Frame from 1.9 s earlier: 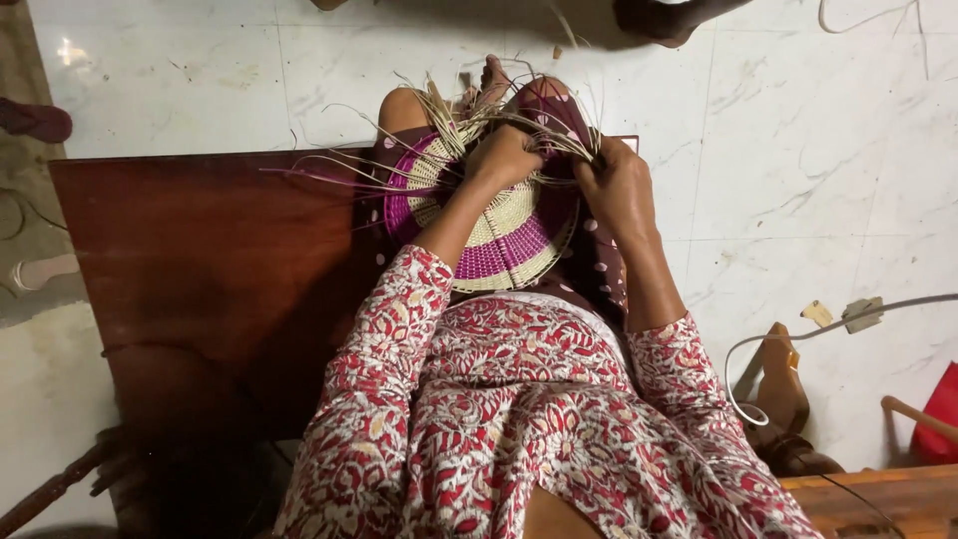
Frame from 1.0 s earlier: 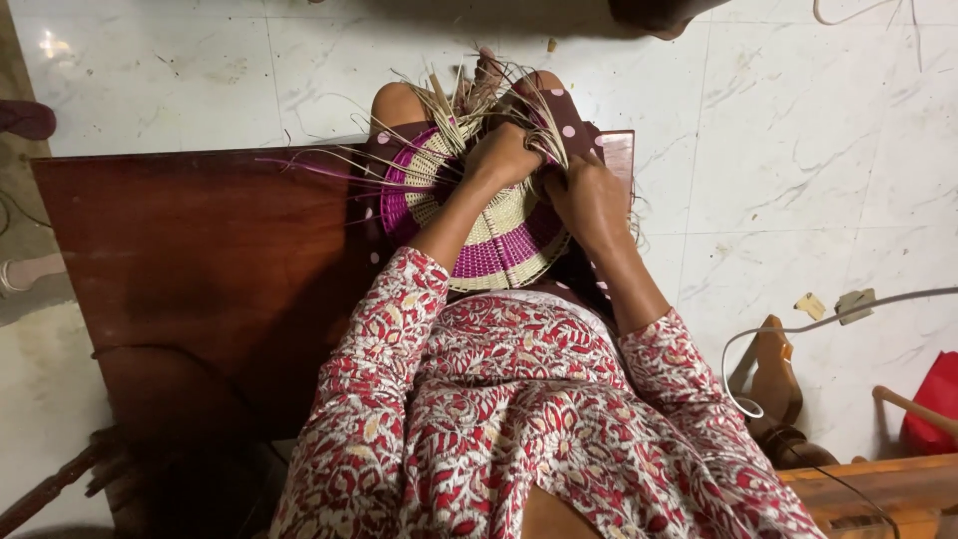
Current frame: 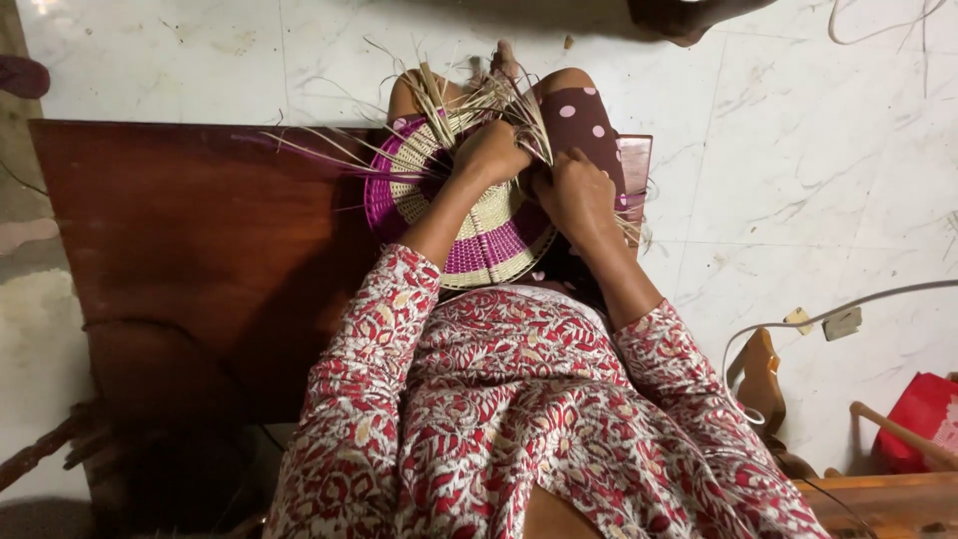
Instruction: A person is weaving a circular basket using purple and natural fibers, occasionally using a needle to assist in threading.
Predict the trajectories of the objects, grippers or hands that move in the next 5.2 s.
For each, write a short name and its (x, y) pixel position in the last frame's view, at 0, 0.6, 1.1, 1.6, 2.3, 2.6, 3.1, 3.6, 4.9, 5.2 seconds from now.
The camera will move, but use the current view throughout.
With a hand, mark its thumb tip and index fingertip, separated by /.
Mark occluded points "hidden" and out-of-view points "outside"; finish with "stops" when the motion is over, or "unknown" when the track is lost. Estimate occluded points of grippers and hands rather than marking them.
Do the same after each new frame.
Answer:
right hand: (535, 178)/(555, 172) (545, 154)/(559, 162) (538, 144)/(557, 149) (539, 154)/(555, 146) (534, 189)/(552, 184) (531, 178)/(546, 165) (531, 176)/(554, 165) (534, 172)/(554, 167) (540, 162)/(559, 159) (543, 163)/(561, 161)

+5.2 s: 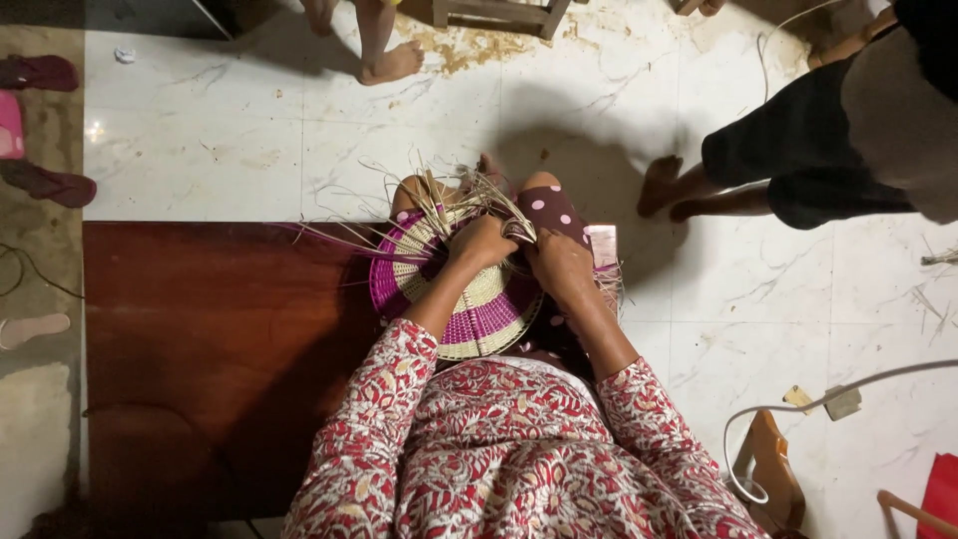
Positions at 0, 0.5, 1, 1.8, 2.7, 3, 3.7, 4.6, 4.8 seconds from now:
right hand: (525, 248)/(541, 246) (526, 250)/(542, 248) (525, 251)/(540, 247) (527, 254)/(540, 249) (540, 269)/(552, 273) (538, 272)/(549, 276) (523, 237)/(534, 236) (527, 251)/(534, 244) (519, 278)/(524, 274)

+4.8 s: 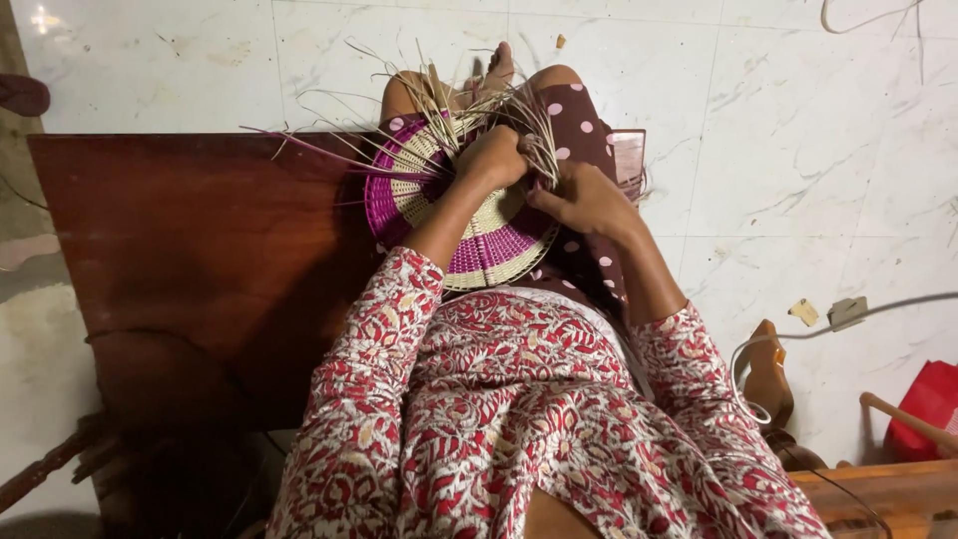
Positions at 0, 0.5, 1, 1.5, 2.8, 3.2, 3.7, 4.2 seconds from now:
left hand: (529, 157)/(522, 165) (537, 162)/(529, 167) (519, 158)/(509, 149) (541, 162)/(532, 160) (500, 164)/(494, 129) (522, 177)/(512, 134) (535, 161)/(518, 147) (487, 176)/(485, 182)
right hand: (533, 200)/(538, 194) (555, 181)/(572, 189) (530, 145)/(534, 144) (552, 164)/(569, 160) (568, 172)/(573, 151) (557, 179)/(568, 168) (557, 175)/(561, 162) (554, 179)/(565, 169)

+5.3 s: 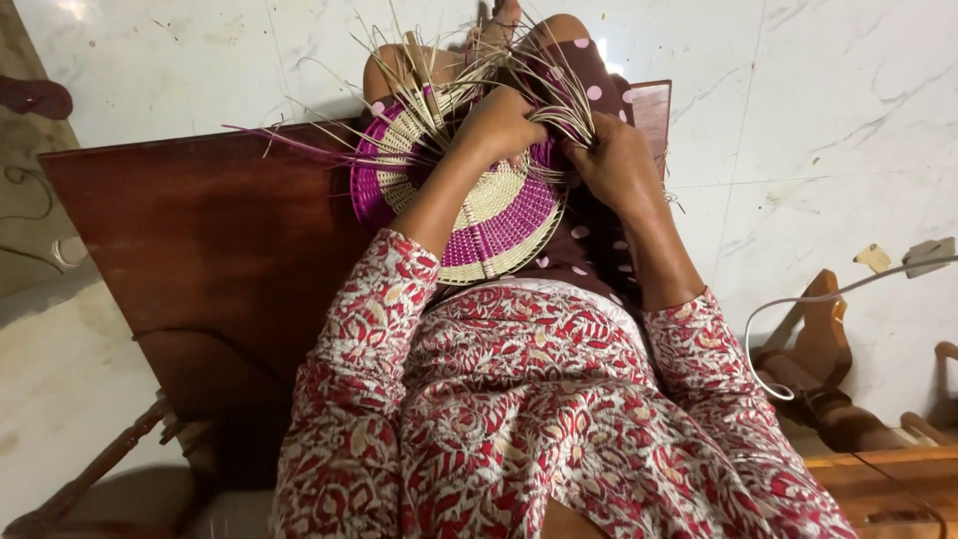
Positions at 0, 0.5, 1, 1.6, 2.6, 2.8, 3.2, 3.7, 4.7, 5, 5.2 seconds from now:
left hand: (544, 140)/(536, 147) (538, 139)/(536, 136) (527, 135)/(532, 141) (520, 139)/(525, 145) (522, 135)/(523, 139) (530, 134)/(527, 140) (533, 126)/(534, 137) (551, 120)/(557, 103) outside/(477, 0) (483, 23)/(471, 26) (492, 126)/(486, 143)
right hand: (569, 147)/(569, 136) (568, 129)/(582, 134) (548, 117)/(550, 112) (560, 160)/(575, 165) (554, 115)/(558, 113) (551, 113)/(554, 105) (552, 127)/(554, 121) (532, 155)/(557, 124) (639, 294)/(619, 282) (612, 187)/(620, 187) (580, 121)/(578, 116)

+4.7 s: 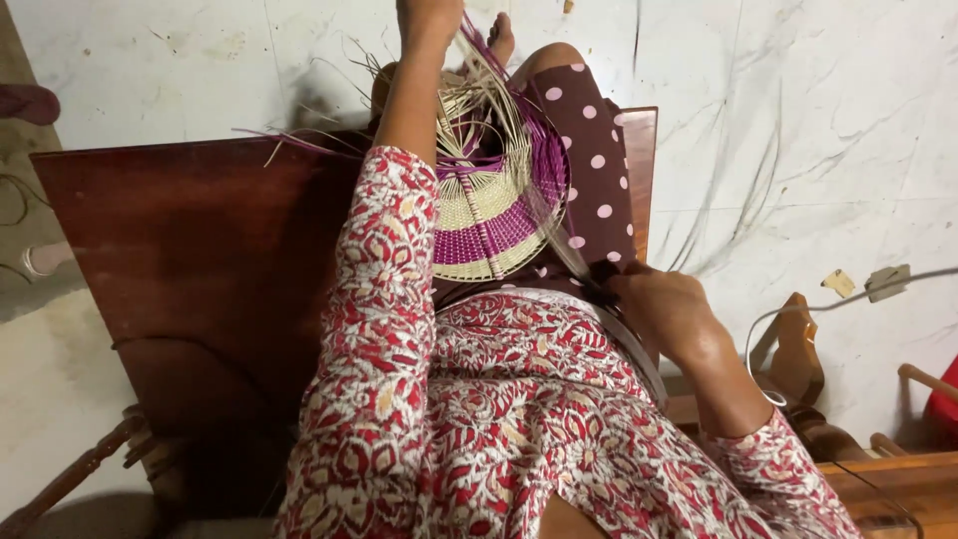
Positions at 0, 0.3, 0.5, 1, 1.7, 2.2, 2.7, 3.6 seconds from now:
purple and cream woven basket with loose fiber ends: (472, 187) (469, 185) (461, 183) (453, 191) (454, 198) (466, 197) stops
left hand: (486, 19)/(478, 23) (485, 42)/(474, 45) (490, 138)/(483, 154) (491, 160)/(493, 171) (496, 191)/(501, 190) (492, 191)/(500, 185) (491, 187)/(503, 180) (497, 182)/(502, 196)
right hand: (627, 301)/(607, 291) (602, 198)/(609, 199) (572, 137)/(569, 133) (550, 154)/(557, 143) (569, 151)/(567, 136) (578, 140)/(580, 131) (511, 148)/(516, 138) (585, 156)/(573, 135)

